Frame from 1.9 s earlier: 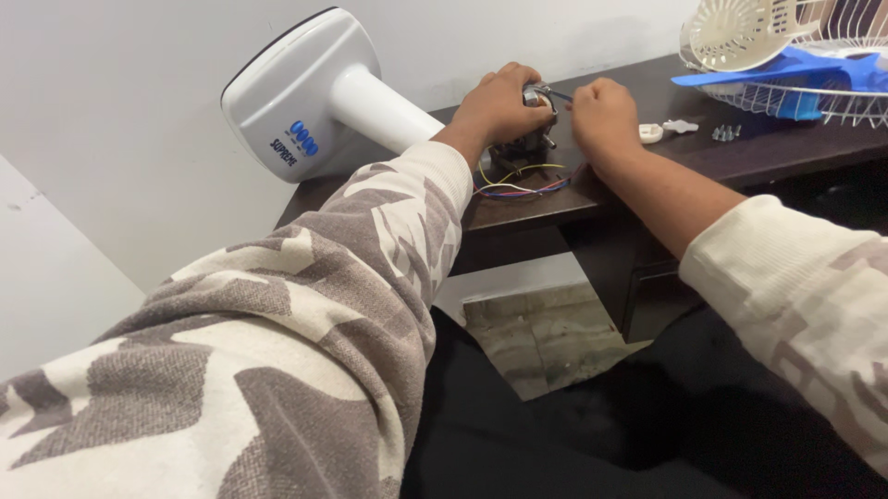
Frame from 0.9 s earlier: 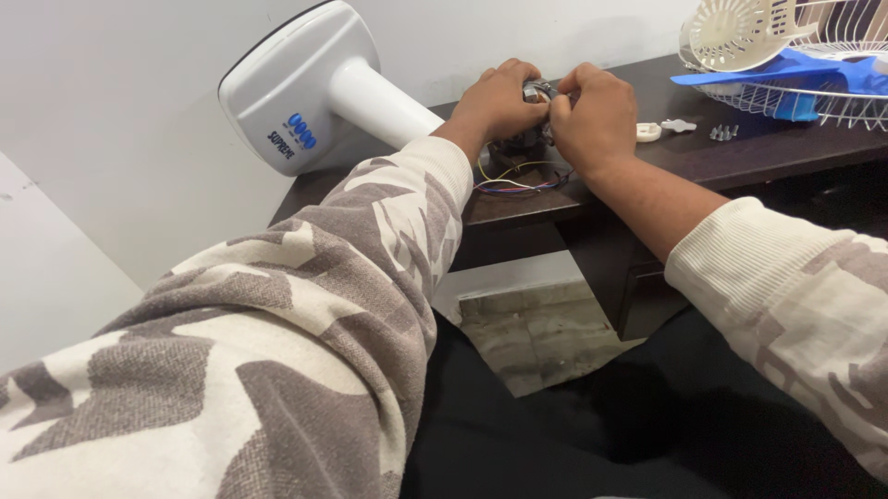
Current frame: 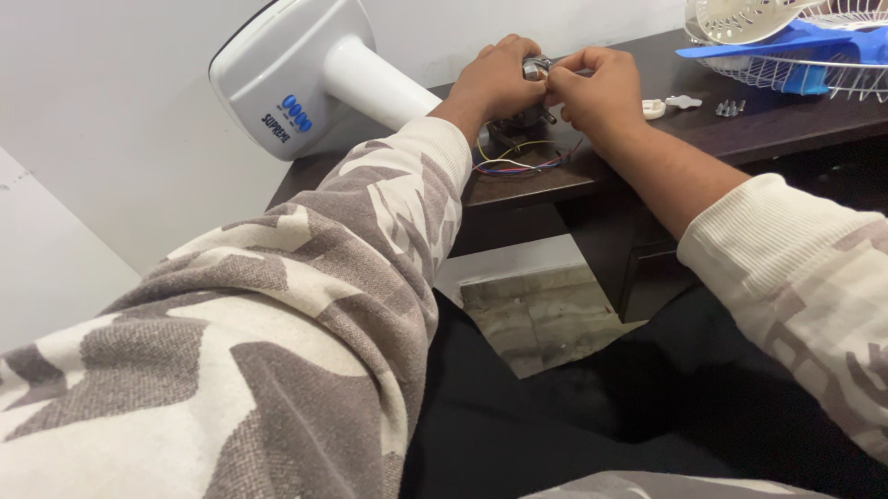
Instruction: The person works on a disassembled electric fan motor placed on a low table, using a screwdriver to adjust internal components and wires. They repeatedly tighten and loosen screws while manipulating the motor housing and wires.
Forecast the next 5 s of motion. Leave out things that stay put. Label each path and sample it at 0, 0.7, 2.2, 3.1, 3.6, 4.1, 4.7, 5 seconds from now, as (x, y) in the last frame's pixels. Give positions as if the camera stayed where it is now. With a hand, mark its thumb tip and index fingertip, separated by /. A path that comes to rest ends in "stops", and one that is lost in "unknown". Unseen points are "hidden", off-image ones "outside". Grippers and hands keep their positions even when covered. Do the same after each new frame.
left hand: (542, 84)/(534, 53) (548, 100)/(540, 51) (574, 102)/(545, 39) (567, 105)/(545, 37) (567, 109)/(545, 40) (562, 110)/(546, 39) (558, 108)/(544, 41) (566, 108)/(544, 39)

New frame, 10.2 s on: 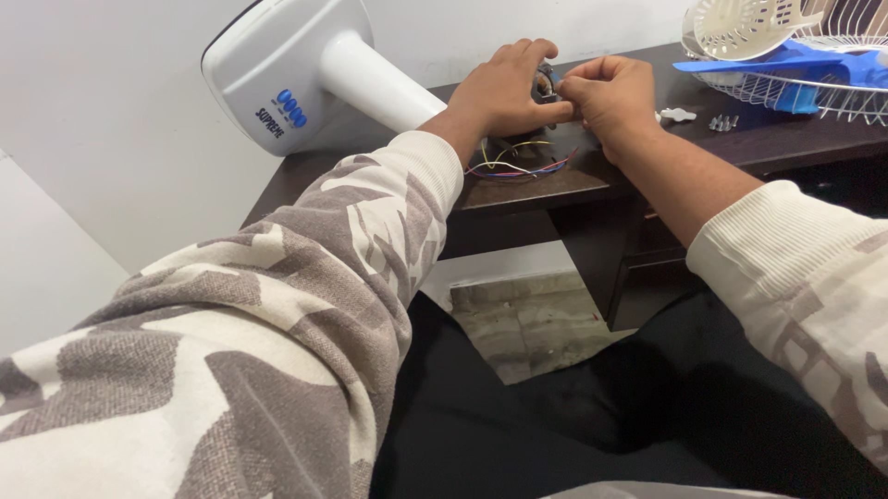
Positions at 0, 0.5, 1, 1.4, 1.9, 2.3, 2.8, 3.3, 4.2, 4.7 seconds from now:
left hand: (572, 116)/(549, 50) (575, 111)/(547, 49) (570, 115)/(547, 49) (569, 113)/(544, 45) (567, 114)/(544, 46) (567, 115)/(545, 43) (541, 92)/(542, 40) (536, 83)/(542, 43) stops
right hand: (562, 84)/(570, 83) (570, 75)/(560, 86) (562, 80)/(564, 84) (575, 69)/(560, 89) (560, 79)/(563, 92) (576, 75)/(576, 86) (567, 106)/(579, 103) (558, 70)/(568, 82) (566, 71)/(566, 68) (567, 65)/(560, 63)

